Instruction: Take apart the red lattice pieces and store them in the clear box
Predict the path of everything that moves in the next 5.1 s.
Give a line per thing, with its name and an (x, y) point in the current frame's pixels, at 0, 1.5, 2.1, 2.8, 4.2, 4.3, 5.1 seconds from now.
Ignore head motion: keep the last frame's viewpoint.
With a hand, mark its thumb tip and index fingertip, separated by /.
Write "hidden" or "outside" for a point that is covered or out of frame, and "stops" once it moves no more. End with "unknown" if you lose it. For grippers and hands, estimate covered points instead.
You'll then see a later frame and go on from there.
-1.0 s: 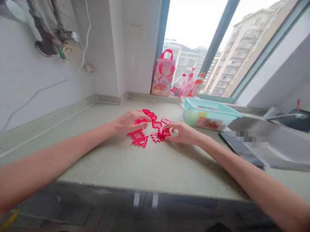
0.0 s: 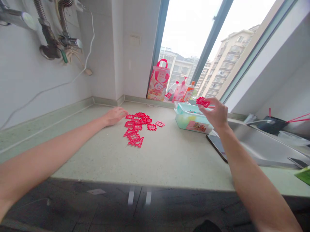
small bunch of red lattice pieces: (203, 102) (194, 112) stops
stack of red lattice squares: (160, 124) (159, 124) (164, 122) (163, 125) (164, 123) (163, 123) (172, 124)
left hand: (127, 113)/(128, 114) (129, 116)/(130, 116) (140, 127)/(142, 122) (142, 128)/(148, 129) (143, 125)/(147, 122) (143, 126)/(148, 123) (138, 120)/(142, 114)
right hand: (199, 104)/(202, 101) (158, 129)/(156, 122) (164, 125)/(160, 121) (161, 127)/(159, 124) (162, 128)/(159, 122) (162, 128)/(158, 122) (174, 129)/(170, 125)

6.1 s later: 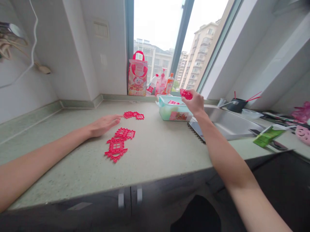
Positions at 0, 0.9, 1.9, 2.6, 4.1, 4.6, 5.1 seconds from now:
bunch of red lattice pieces: (125, 134) (128, 135) (139, 116) (129, 115) (124, 116) (138, 109) (158, 106)
left hand: (121, 121)/(124, 118) (120, 124)/(125, 124) (121, 125)/(125, 126) (122, 125)/(125, 126) (107, 110)/(107, 122) (107, 113)/(106, 124) (109, 114)/(109, 123)
right hand: (182, 98)/(184, 93) (132, 142)/(126, 135) (143, 117)/(141, 114) (134, 116)/(134, 114) (127, 119)/(126, 116) (141, 111)/(144, 109) unknown

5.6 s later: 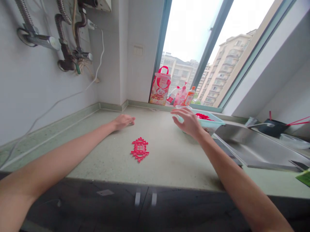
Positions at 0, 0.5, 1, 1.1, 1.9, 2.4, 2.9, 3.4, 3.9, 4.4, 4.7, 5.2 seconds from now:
red house-shaped lattice piece: (140, 150) (149, 142) (156, 132) (155, 131) (152, 131) (152, 132) (152, 132) (154, 124) (152, 127) stops
left hand: (135, 118)/(133, 125) (135, 119)/(133, 126) (146, 126)/(143, 133) (148, 127)/(145, 135) (148, 131)/(147, 133) (149, 133)/(146, 135) (150, 132)/(147, 134) (147, 126)/(149, 126) (145, 123)/(149, 117) (150, 128)/(148, 129) (150, 129)/(148, 130) (150, 130)/(149, 130)
right hand: (176, 117)/(171, 115) (153, 147)/(151, 143) (156, 137)/(154, 128) (156, 136)/(153, 126) (157, 132)/(158, 137) (157, 133)/(159, 139) (156, 133)/(157, 136) (162, 123)/(157, 126) (158, 128)/(157, 128) (158, 129)/(157, 129) (158, 131)/(157, 131) (157, 130)/(156, 131)

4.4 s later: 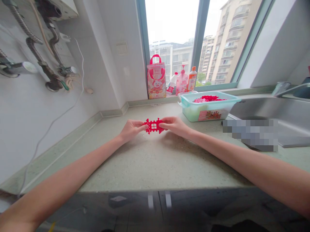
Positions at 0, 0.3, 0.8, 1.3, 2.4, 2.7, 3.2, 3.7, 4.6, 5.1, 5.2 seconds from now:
clear teal storage box: (208, 107) (208, 107) (208, 107) (208, 107) (208, 107) (208, 107) (208, 107) (208, 107) (208, 107) (205, 106) (200, 107)
red house-shaped lattice piece: (154, 126) (154, 127) (153, 127) (153, 128) (153, 124) (154, 128) (190, 90) (196, 98) hidden hidden hidden
left hand: (149, 126)/(149, 127) (150, 127)/(149, 129) (150, 129)/(150, 129) (150, 130)/(150, 130) (150, 128)/(150, 126) (153, 131)/(152, 131) (152, 127)/(154, 126) (153, 130)/(155, 131) (154, 131)/(157, 132) (154, 130)/(156, 132) (153, 128)/(155, 129)
right hand: (158, 126)/(158, 126) (158, 127)/(158, 128) (157, 127)/(157, 128) (157, 129)/(158, 131) (158, 130)/(155, 115) (157, 133)/(151, 125) (190, 96)/(189, 90) (201, 92)/(200, 92) (202, 92)/(197, 90) (224, 94)/(226, 93) (221, 97)/(220, 94)

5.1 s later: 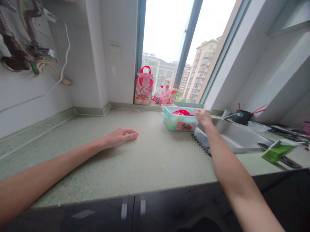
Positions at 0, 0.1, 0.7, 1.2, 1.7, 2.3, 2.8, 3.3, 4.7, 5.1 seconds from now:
clear teal storage box: (181, 119) (178, 119) (133, 121) (134, 121) (134, 119) (134, 121) (136, 131) (135, 133) (145, 134) (144, 133)
clear lid with teal handle: hidden hidden (171, 112) (171, 112) (171, 113) (166, 107) (142, 103) (134, 116) (146, 119) (145, 119)
left hand: (138, 135)/(139, 138) (137, 133)/(138, 135) (115, 113)/(117, 110) (118, 113)/(118, 110) (117, 115)/(119, 114) (115, 114)/(118, 116) (114, 113)/(120, 109) (107, 106)/(119, 106) (118, 126)/(123, 110) (121, 124)/(125, 112)
right hand: (195, 112)/(196, 111) (193, 113)/(193, 111) (151, 120)/(151, 110) (174, 110)/(175, 109) (170, 112)/(172, 110) (167, 115)/(171, 107) (156, 112)/(154, 100) (150, 116)/(145, 108) (166, 122)/(165, 118) (164, 127)/(163, 117)

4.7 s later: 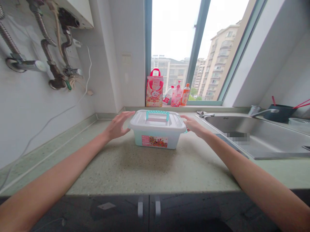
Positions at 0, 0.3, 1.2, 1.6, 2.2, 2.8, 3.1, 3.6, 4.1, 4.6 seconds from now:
clear teal storage box: (157, 135) (156, 135) (154, 137) (153, 139) (153, 140) (154, 141) (154, 141) (152, 143) (152, 144) (160, 144)
clear lid with teal handle: (157, 121) (157, 120) (153, 122) (153, 124) (153, 125) (154, 125) (154, 126) (152, 128) (153, 128) (161, 127)
left hand: (132, 128)/(135, 113) (134, 127)/(137, 115) (131, 131)/(136, 120) (132, 129)/(133, 121) (132, 130)/(133, 118) (127, 119)/(130, 109) (125, 112)/(134, 104) (133, 115)/(140, 109) (131, 117)/(140, 116) (135, 118)/(143, 121)

